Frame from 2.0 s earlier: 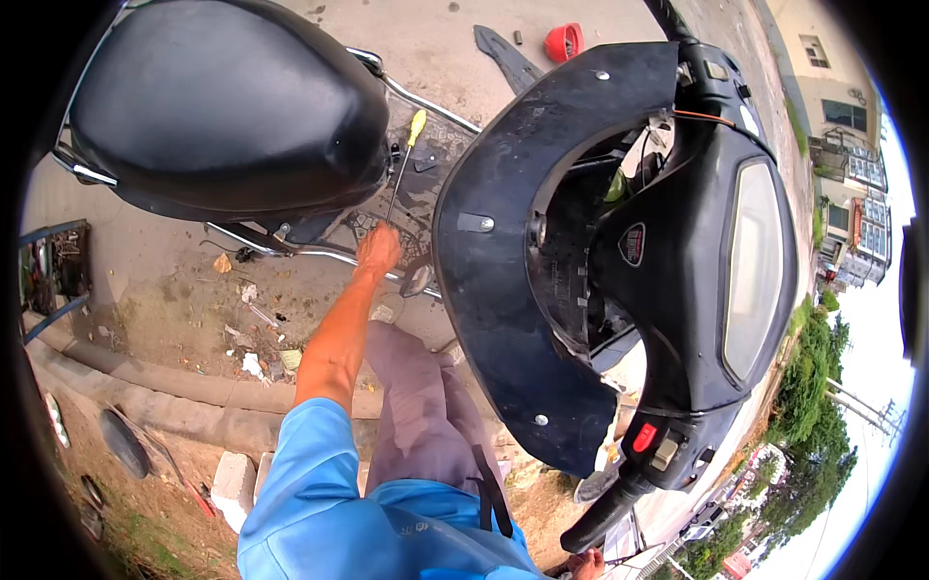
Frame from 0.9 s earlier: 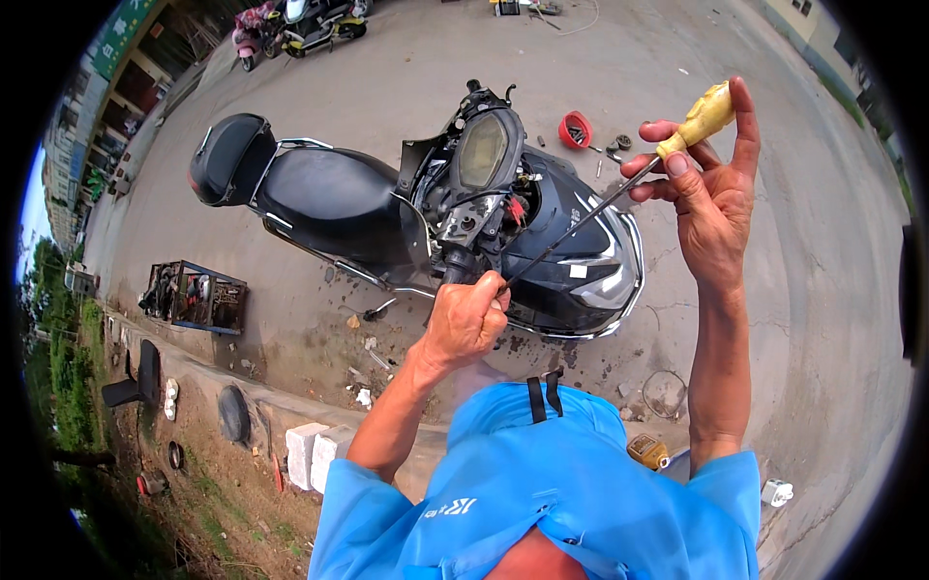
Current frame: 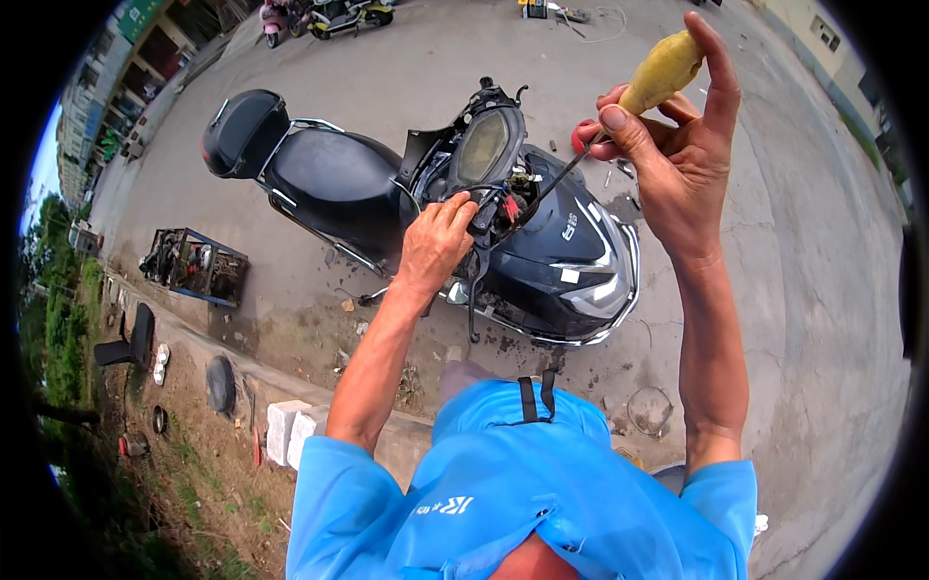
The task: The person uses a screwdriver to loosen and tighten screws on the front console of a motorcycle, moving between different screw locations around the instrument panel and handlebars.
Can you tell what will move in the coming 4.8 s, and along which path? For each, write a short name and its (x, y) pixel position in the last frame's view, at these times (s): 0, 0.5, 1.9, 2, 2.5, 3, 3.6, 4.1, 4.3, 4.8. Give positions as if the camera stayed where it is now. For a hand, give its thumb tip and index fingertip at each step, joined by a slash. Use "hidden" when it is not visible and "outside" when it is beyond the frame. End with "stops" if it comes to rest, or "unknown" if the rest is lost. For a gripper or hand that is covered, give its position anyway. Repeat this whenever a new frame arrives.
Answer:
yellow-handled screwdriver: (607, 128) (573, 128) (546, 138) (543, 140) (539, 141) (518, 153) (516, 141) (533, 147) (536, 142) (510, 132)
left hand: (459, 230)/(471, 208) (472, 240)/(479, 213) (469, 232)/(469, 213) (469, 233)/(469, 214) (471, 232)/(470, 212) (469, 235)/(471, 210) (482, 234)/(470, 212) stops
right hand: (605, 116)/(665, 28) (576, 107)/(644, 31) (540, 111)/(596, 17) (539, 112)/(592, 17) (532, 108)/(583, 10) (496, 103)/(505, 9) (481, 95)/(476, 21) (515, 89)/(491, 19) (514, 90)/outside (482, 79)/(474, 24)

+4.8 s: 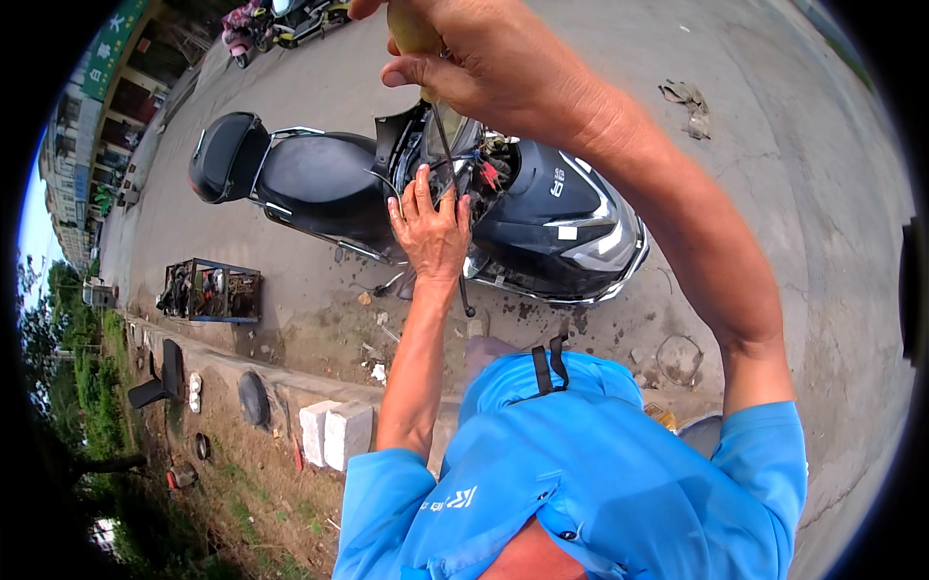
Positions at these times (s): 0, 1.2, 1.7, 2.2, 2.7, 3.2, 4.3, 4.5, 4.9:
yellow-handled screwdriver: (433, 104) (520, 86) (534, 93) (539, 99) (532, 116) (522, 115) (491, 102) (487, 93) (466, 93)
left hand: (464, 200)/(449, 189) (455, 195)/(438, 188) (457, 194)/(440, 187) (457, 191)/(441, 187) (457, 190)/(442, 187) (456, 189)/(440, 187) (452, 196)/(442, 187) (447, 196)/(444, 183) (436, 197)/(440, 183)
right hand: (391, 61)/(364, 13) (515, 42)/outside (484, 95)/(511, 39) (495, 109)/(524, 54) (527, 76)/(548, 25) (512, 80)/(528, 29) (481, 55)/(484, 20) (478, 51)/(482, 20) (471, 60)/(503, 39)

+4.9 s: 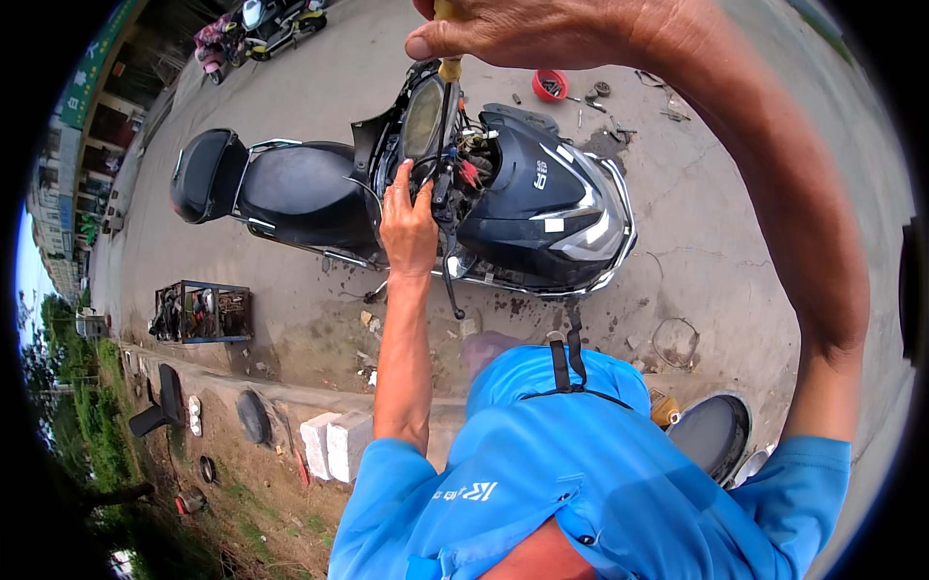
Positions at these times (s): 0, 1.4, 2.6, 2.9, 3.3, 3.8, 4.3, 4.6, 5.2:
yellow-handled screwdriver: (449, 83) (441, 73) (565, 30) (513, 141) (453, 189) (454, 180) (456, 177) (460, 182) (469, 170)
left hand: (423, 194)/(425, 180) (451, 181)/(434, 179) (446, 183)/(427, 181) (433, 197)/(422, 181) (401, 223)/(422, 199) (411, 221)/(424, 199) (431, 216)/(431, 191) (431, 215)/(428, 188) (437, 211)/(430, 204)
right hand: (452, 48)/(485, 25) (382, 13)/(443, 10) outside (499, 147)/(500, 137) (437, 191)/(438, 182) (439, 188)/(442, 183) (443, 180)/(449, 180) (445, 181)/(446, 176) (448, 174)/(453, 171)

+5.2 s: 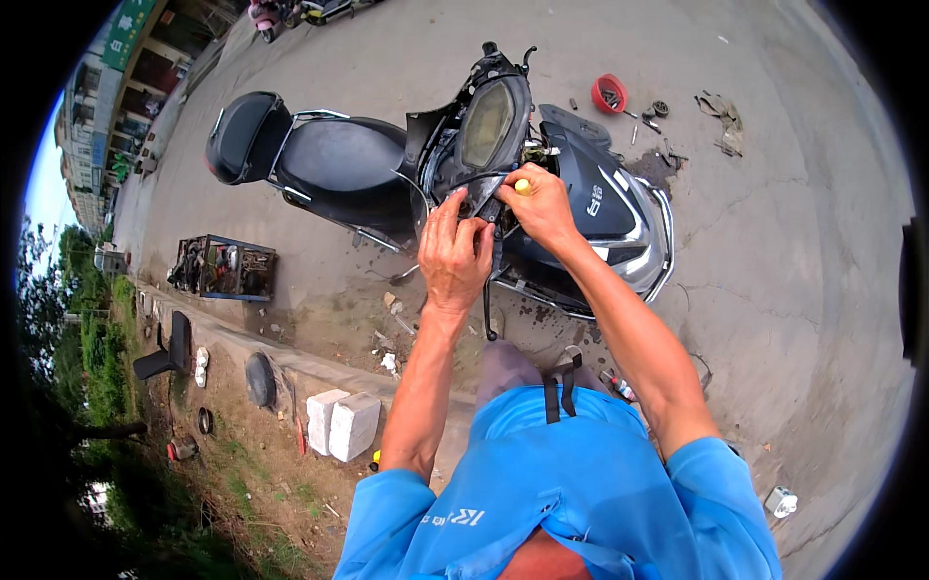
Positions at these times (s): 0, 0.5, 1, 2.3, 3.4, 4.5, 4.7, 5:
yellow-handled screwdriver: (520, 187) (530, 189) (541, 187) (553, 83) (501, 101) (414, 133) (454, 111) (431, 123)
left hand: (482, 226)/(476, 219) (476, 222)/(462, 212) (487, 219)/(471, 208) (488, 192)/(468, 186) (498, 194)/(474, 187) (486, 193)/(470, 182) (499, 187)/(486, 176) (491, 192)/(478, 182)
right hand: (499, 188)/(504, 185) (501, 197)/(508, 189) (509, 195)/(519, 191) outside outside (407, 75)/(445, 42) (462, 37)/(481, 30) (400, 67)/(477, 35)

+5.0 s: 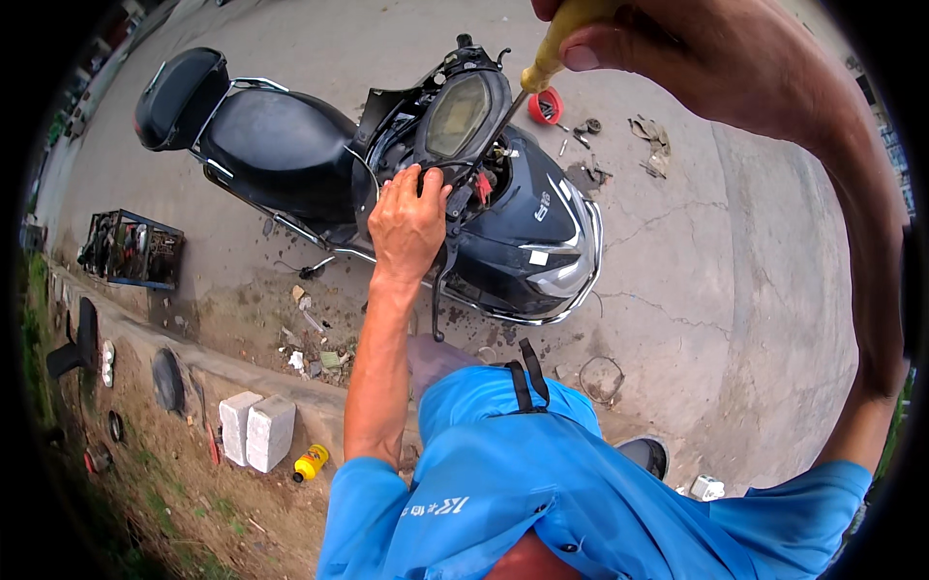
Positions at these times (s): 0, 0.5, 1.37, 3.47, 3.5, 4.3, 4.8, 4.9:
yellow-handled screwdriver: (525, 90) (567, 96) (541, 93) outside outside (652, 121) hidden hidden
right hand: (546, 20)/(599, 27) (593, 57)/(635, 70) (572, 33)/(599, 32) outside outside (695, 7)/(628, 23) (735, 104)/(673, 107) (710, 87)/(640, 109)

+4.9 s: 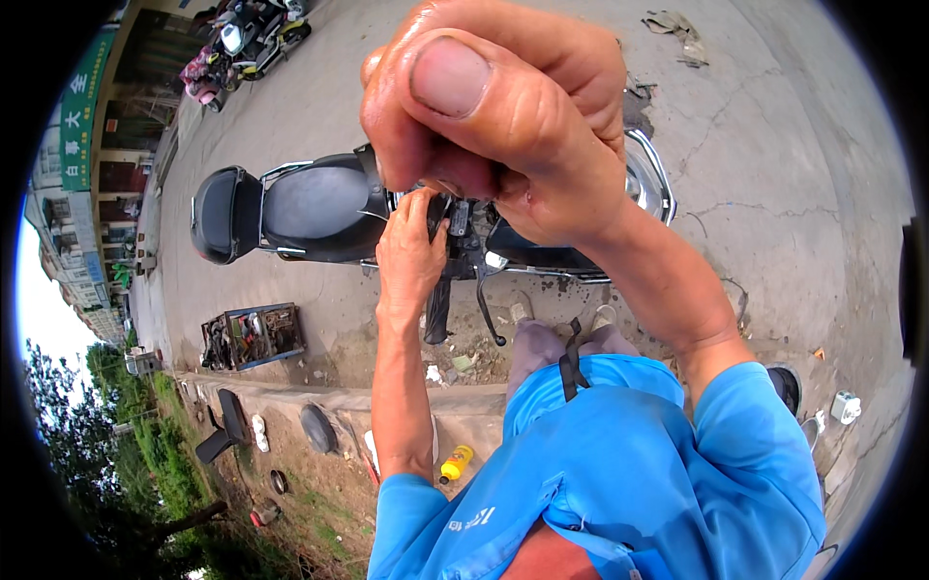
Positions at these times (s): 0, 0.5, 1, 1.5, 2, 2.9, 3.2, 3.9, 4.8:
yellow-handled screwdriver: hidden hidden (334, 151) (287, 236) (320, 199) (334, 170) (389, 147) (414, 144) (348, 206)
left hand: (438, 226)/(428, 196) (437, 218)/(430, 191) (455, 212)/(445, 184) (473, 218)/(451, 181) (475, 218)/(453, 181) (479, 218)/(456, 180) (477, 221)/(451, 185) stops
right hand: (393, 69)/(375, 168) (276, 70)/(267, 120) (257, 69)/(232, 129) (241, 88)/(203, 187) (216, 22)/(187, 107) outside/(166, 54) outside outside (311, 1)/(209, 91)

